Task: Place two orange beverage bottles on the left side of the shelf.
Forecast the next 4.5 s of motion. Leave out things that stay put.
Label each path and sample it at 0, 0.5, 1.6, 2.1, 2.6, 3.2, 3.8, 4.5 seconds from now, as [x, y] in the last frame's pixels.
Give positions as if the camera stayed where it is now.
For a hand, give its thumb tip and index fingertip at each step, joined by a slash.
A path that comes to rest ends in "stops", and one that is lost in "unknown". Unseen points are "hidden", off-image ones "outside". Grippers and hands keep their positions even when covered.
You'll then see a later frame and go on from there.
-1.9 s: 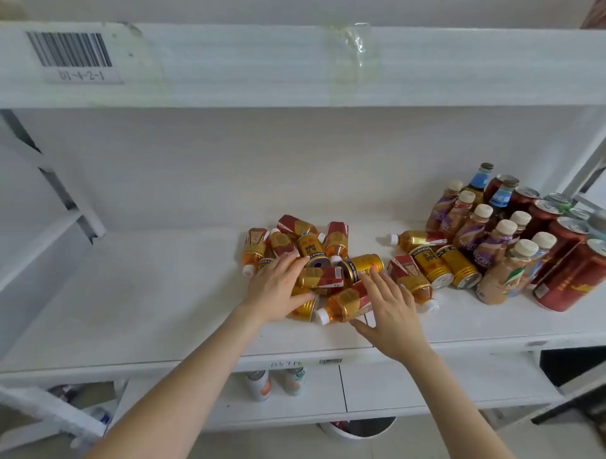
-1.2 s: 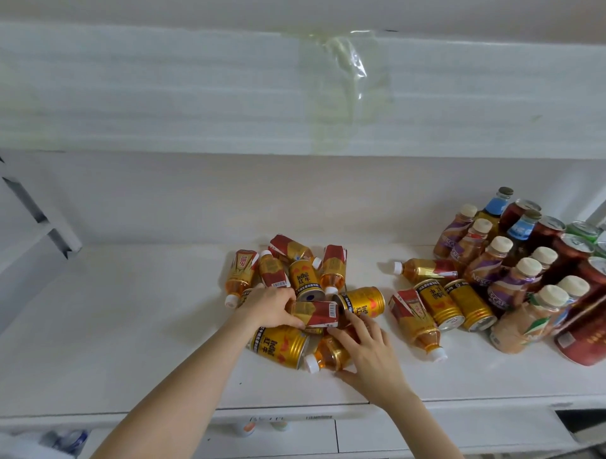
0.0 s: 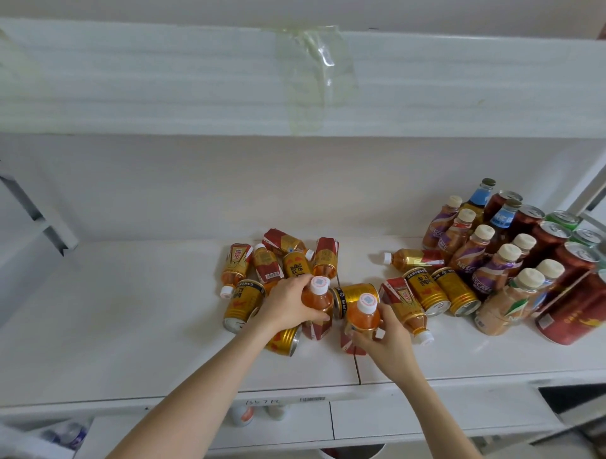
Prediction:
orange beverage bottle with white cap: [317, 308] [320, 307] [207, 316] [114, 319] [49, 297] [60, 281] [82, 255] [81, 251]
orange beverage bottle with white cap: [362, 324] [368, 323] [269, 317] [179, 316] [108, 301] [104, 279] [115, 257] [114, 250]
left hand: [331, 316]/[321, 282] [325, 320]/[327, 281] [206, 331]/[222, 282] [106, 331]/[128, 289] [42, 308]/[64, 271] [53, 291]/[71, 263] [84, 264]/[81, 241] [82, 264]/[77, 243]
right hand: [347, 332]/[363, 307] [353, 329]/[373, 302] [249, 327]/[274, 293] [150, 327]/[185, 288] [79, 308]/[113, 280] [78, 282]/[109, 261] [94, 257]/[122, 243] [89, 256]/[123, 238]

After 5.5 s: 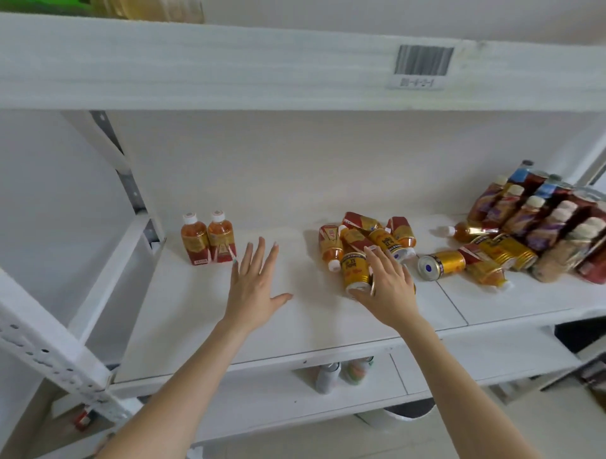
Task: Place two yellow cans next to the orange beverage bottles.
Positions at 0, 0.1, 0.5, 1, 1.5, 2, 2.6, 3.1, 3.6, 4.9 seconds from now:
yellow drink can: [356, 272] [356, 272] [356, 272] [358, 268] [359, 272] [370, 282] [372, 286] [354, 284] [323, 278] [250, 259]
yellow drink can: [391, 291] [391, 291] [391, 291] [389, 290] [413, 285] [430, 282] [427, 281] [410, 280] [379, 274] [289, 257]
left hand: [292, 292]/[272, 243] [311, 296]/[291, 246] [359, 299]/[341, 251] [366, 274]/[351, 253] [375, 285]/[356, 258] [385, 290]/[370, 258] [392, 289]/[376, 268] [375, 289]/[356, 263] [342, 284]/[328, 258] [260, 261]/[249, 246]
right hand: [348, 285]/[368, 246] [367, 289]/[385, 249] [401, 302]/[416, 262] [393, 307]/[394, 277] [418, 300]/[415, 272] [423, 290]/[423, 257] [423, 286]/[424, 260] [406, 284]/[411, 260] [374, 278]/[382, 250] [276, 260]/[291, 239]

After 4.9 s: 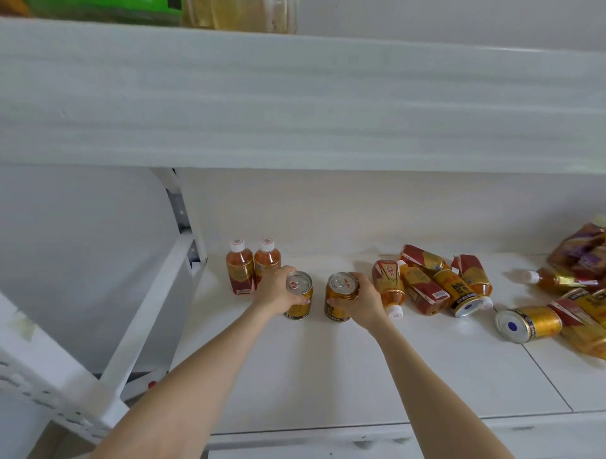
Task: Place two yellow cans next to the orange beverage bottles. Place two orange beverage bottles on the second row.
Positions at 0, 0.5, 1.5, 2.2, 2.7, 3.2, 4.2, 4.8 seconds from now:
yellow drink can: [298, 294] [303, 281] [300, 269] stops
yellow drink can: [341, 296] [331, 282] [326, 270] stops
orange beverage bottle with white cap: [389, 286] [389, 286] [389, 286] [389, 286] [389, 286] [389, 286] [394, 293] [419, 301]
orange beverage bottle with white cap: [473, 277] [473, 277] [473, 277] [473, 277] [473, 277] [473, 277] [481, 279] [510, 272]
left hand: [311, 301]/[299, 281] [313, 281]/[293, 268] [309, 290]/[297, 256] [356, 313]/[369, 262] [382, 318]/[396, 268] [380, 307]/[402, 269] [395, 318]/[403, 287] [431, 307]/[425, 285]
right hand: [329, 301]/[346, 276] [321, 284]/[336, 262] [323, 287]/[341, 254] [428, 324]/[452, 278] [489, 305]/[502, 264] [498, 293]/[499, 256] [485, 293]/[467, 267] [513, 281]/[508, 259]

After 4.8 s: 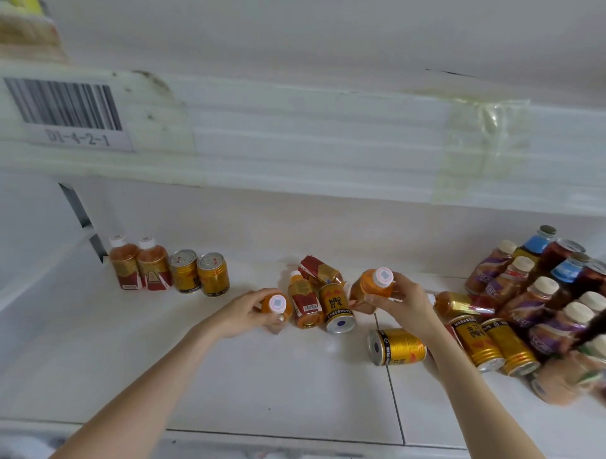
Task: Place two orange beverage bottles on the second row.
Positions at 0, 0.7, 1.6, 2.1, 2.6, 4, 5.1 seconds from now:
orange beverage bottle with white cap: [275, 310] [292, 352] [227, 354] [173, 344] [108, 321] [114, 282] [110, 282]
orange beverage bottle with white cap: [371, 290] [342, 357] [290, 354] [230, 347] [161, 327] [148, 282] [143, 282]
left hand: [282, 317]/[285, 295] [302, 370]/[292, 327] [230, 371]/[234, 326] [175, 358]/[184, 315] [105, 336]/[121, 293] [114, 295]/[107, 275] [167, 349]/[163, 288]
right hand: [367, 298]/[374, 276] [334, 363]/[343, 334] [282, 372]/[300, 332] [222, 362]/[239, 323] [147, 342]/[175, 308] [143, 293]/[158, 274] [230, 348]/[258, 303]

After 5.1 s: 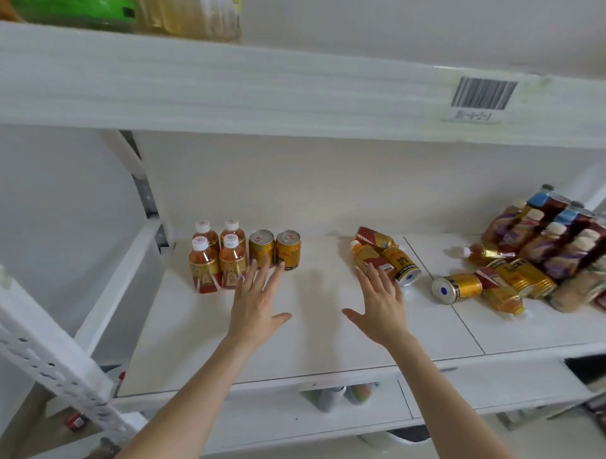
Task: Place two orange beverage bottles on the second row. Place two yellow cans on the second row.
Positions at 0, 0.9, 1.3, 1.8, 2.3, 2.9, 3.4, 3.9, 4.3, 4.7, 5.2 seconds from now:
yellow drink can: [401, 265] [401, 265] [401, 265] [404, 266] [399, 266] [407, 268] [415, 284] [414, 290] [418, 300] [409, 308] [374, 305]
yellow drink can: [457, 288] [457, 288] [457, 288] [456, 289] [456, 290] [465, 290] [474, 289] [468, 292] [470, 298] [461, 302] [427, 306]
left hand: [292, 313]/[278, 261] [391, 301]/[386, 250] [416, 293]/[407, 247] [415, 267]/[395, 244] [417, 266]/[386, 241] [424, 281]/[401, 248] [421, 297]/[410, 274] [431, 300]/[409, 275] [435, 311]/[414, 284] [426, 321]/[407, 290] [389, 318]/[371, 287]
right hand: [343, 304]/[360, 265] [451, 305]/[465, 267] [470, 302]/[475, 261] [463, 297]/[459, 264] [462, 297]/[457, 268] [468, 301]/[465, 276] [470, 301]/[473, 272] [459, 303]/[463, 276] [462, 306]/[466, 282] [452, 311]/[457, 285] [416, 314]/[426, 287]

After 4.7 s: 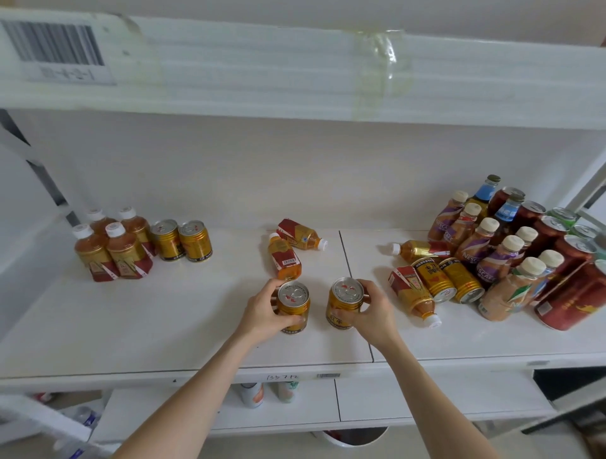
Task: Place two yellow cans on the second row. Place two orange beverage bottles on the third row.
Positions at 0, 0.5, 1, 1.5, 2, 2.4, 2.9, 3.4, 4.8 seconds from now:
yellow drink can: [293, 307] [248, 301] [196, 294] [147, 286] [151, 275] [156, 262] stops
yellow drink can: [345, 303] [303, 305] [253, 293] [199, 288] [189, 274] [189, 264] stops
left hand: [304, 321]/[292, 287] [256, 315]/[247, 282] [203, 304]/[193, 273] [152, 297]/[147, 263] [155, 281]/[149, 251] [155, 268]/[144, 239] [158, 264]/[145, 236] [148, 282]/[137, 245] [272, 288]/[259, 246]
right hand: [334, 312]/[349, 284] [289, 313]/[309, 284] [240, 304]/[256, 272] [183, 297]/[205, 270] [175, 283]/[196, 257] [176, 272]/[198, 252] [178, 268]/[200, 248] [181, 273]/[214, 246] [311, 275]/[331, 241]

